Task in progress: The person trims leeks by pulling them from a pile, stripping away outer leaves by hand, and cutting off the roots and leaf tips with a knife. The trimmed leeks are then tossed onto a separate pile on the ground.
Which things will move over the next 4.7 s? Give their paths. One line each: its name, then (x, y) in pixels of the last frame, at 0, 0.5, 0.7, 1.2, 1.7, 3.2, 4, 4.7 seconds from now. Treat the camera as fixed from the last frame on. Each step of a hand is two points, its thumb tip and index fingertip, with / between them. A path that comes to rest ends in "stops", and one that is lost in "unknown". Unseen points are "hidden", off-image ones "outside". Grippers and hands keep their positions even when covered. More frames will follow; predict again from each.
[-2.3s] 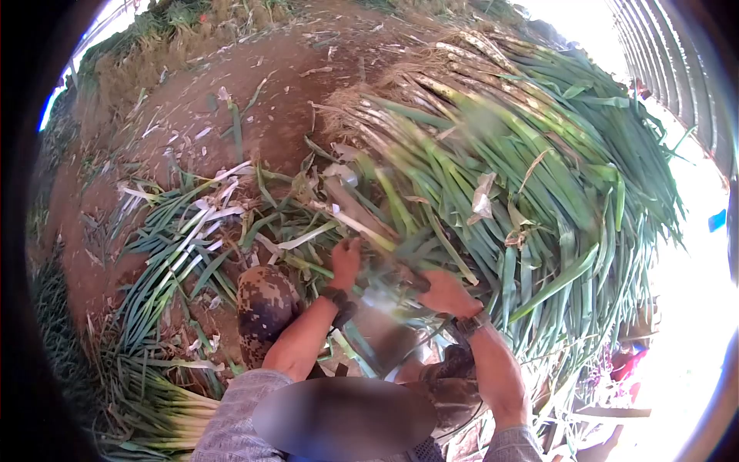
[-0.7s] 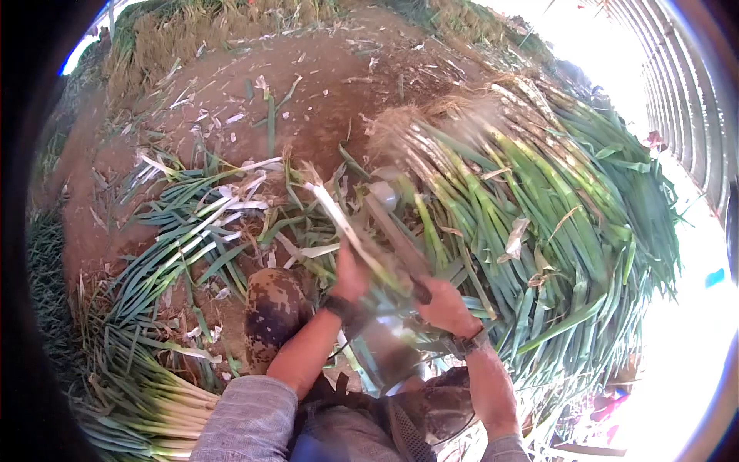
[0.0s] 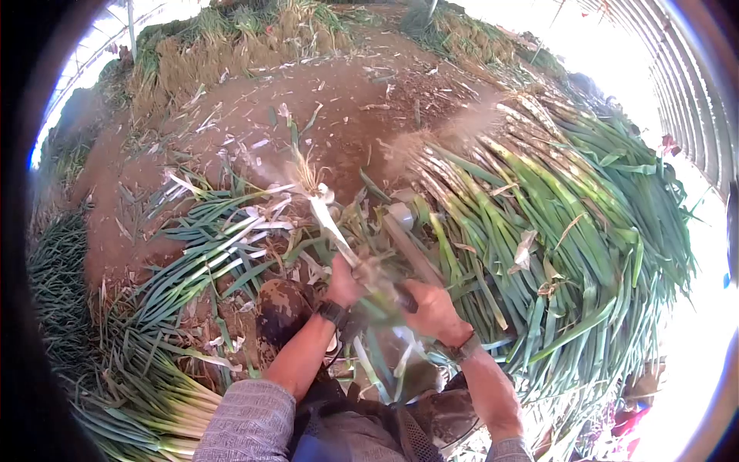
dark-handled trimming tool: (393, 289) (426, 270) (423, 284) (460, 275) (453, 266) (449, 300) (439, 288) (436, 275)
long white-stemmed leek: (358, 266) (326, 216) (346, 234) (226, 139) hidden hidden hidden hidden
left hand: (350, 236)/(356, 255) (281, 153)/(301, 161) (338, 191)/(345, 201) (255, 86)/(240, 102) (398, 205)/(397, 211) (428, 293)/(426, 294) (433, 286)/(431, 288) (427, 289)/(424, 295)
right hand: (399, 300)/(405, 279) (438, 306)/(439, 286) (435, 311)/(437, 291) (470, 307)/(478, 298) (459, 286)/(465, 282) (464, 326)/(469, 313) (447, 310)/(452, 299) (435, 295)/(440, 283)

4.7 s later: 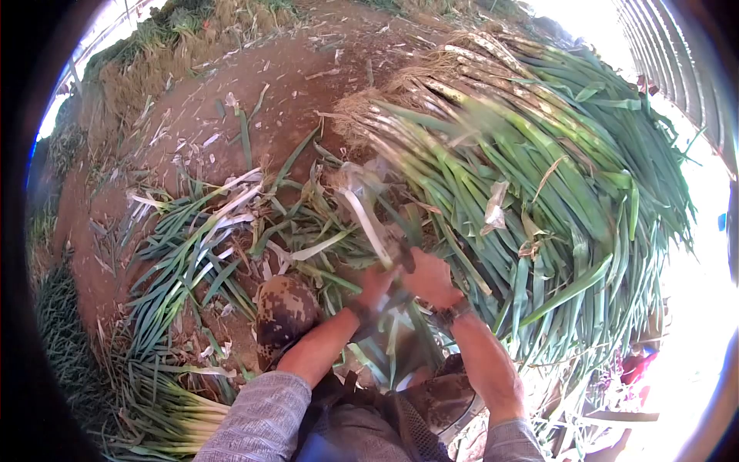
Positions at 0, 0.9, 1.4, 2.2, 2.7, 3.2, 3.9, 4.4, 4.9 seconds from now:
dark-handled trimming tool: (400, 247) (413, 277) (455, 250) (565, 246) (582, 252) (566, 288) (567, 266) (588, 271) (564, 314)
leek with curved white stem: (389, 266) (353, 244) (285, 188) hidden hidden hidden hidden hidden hidden
bunch of untrimmed leeks: hidden hidden (562, 115) (562, 115) (562, 115) (575, 131) (586, 132) (584, 141) (538, 258)
left hand: (397, 261)/(396, 267) (322, 199)/(345, 211) (262, 114)/(281, 137) (308, 104)/(303, 124) (555, 94)/(542, 80) (574, 105)/(548, 91) (569, 116)/(553, 114) (577, 141)/(543, 136) (493, 252)/(496, 218)
right hand: (401, 269)/(406, 255) (432, 303)/(430, 282) (455, 284)/(462, 269) (557, 286)/(557, 294) (577, 297)/(573, 293) (566, 331)/(563, 318) (565, 321)/(565, 306) (575, 327)/(576, 313) (542, 372)/(542, 356)

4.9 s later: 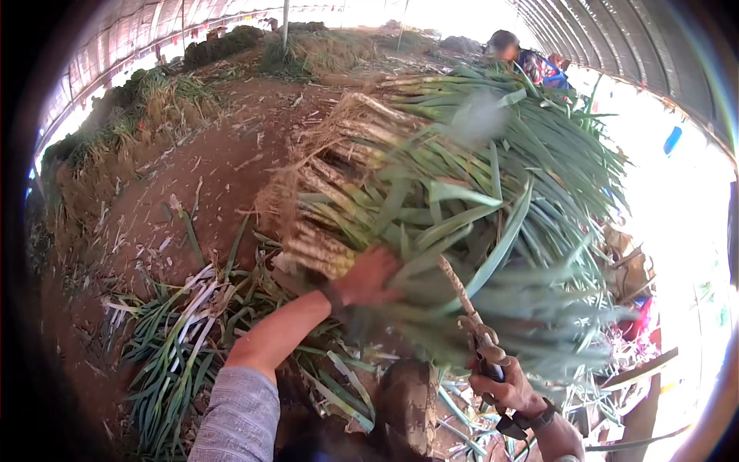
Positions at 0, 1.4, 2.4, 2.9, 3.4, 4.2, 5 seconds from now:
dark-handled trimming tool: (477, 323) (382, 337) (378, 364) (351, 325) (372, 367) (392, 420) (379, 415)
bunch of untrimmed leeks: (410, 289) (370, 311) stops
thin leek: hidden (374, 329) (360, 355) (343, 389) (343, 365) (355, 377) (342, 368)
left hand: (402, 291)/(398, 260) (343, 313)/(347, 313) (316, 311)/(323, 311) (303, 347)/(310, 351) (289, 323)/(300, 322) (321, 341)/(331, 340) (302, 335)/(310, 331)
right hand: (472, 380)/(470, 365) (400, 353)/(410, 338) (392, 384)/(395, 368) (360, 341)/(368, 323) (389, 393)/(391, 373) (415, 441)/(418, 428) (400, 436)/(404, 422)

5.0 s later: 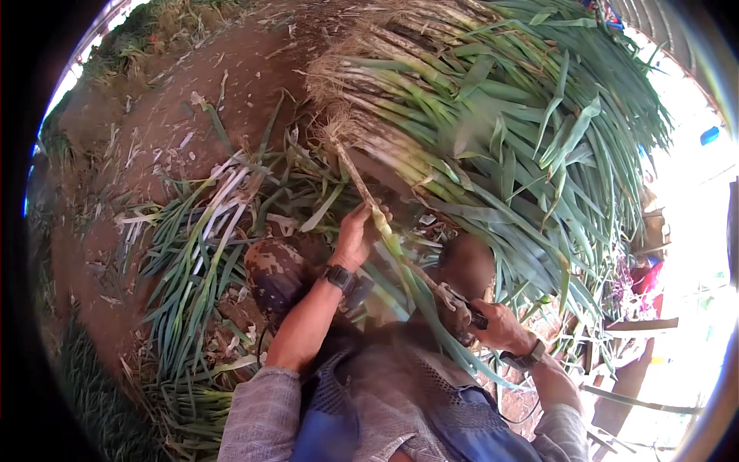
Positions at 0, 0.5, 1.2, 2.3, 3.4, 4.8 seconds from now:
dark-handled trimming tool: (447, 297) (472, 257) (481, 247) (493, 267) (504, 240) (455, 248)
thin leek: (395, 248) (212, 84) (188, 121) stops
thick leek: hidden hidden (421, 188) (412, 195) (419, 184) (413, 213)
left hand: (369, 202)/(376, 199) (223, 41)/(235, 43) (396, 166)/(397, 161) (385, 155)/(390, 163) (363, 136)/(372, 140) (383, 182)/(388, 186)
right hand: (468, 322)/(472, 306) (481, 292)/(486, 277) (493, 277)/(504, 271) (511, 296)/(517, 284) (523, 278)/(528, 261) (480, 269)/(484, 255)

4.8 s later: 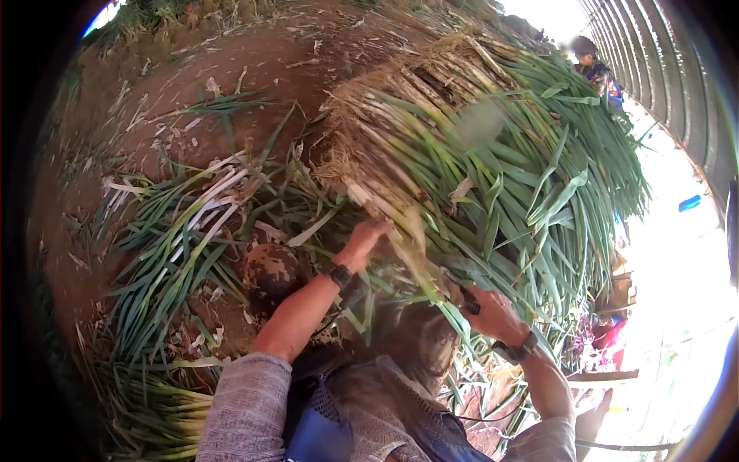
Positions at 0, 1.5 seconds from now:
dark-handled trimming tool: (445, 284) (460, 316)
left hand: (389, 215)/(391, 219) (371, 204)/(382, 213)
right hand: (465, 306)/(469, 293) (474, 337)/(478, 327)

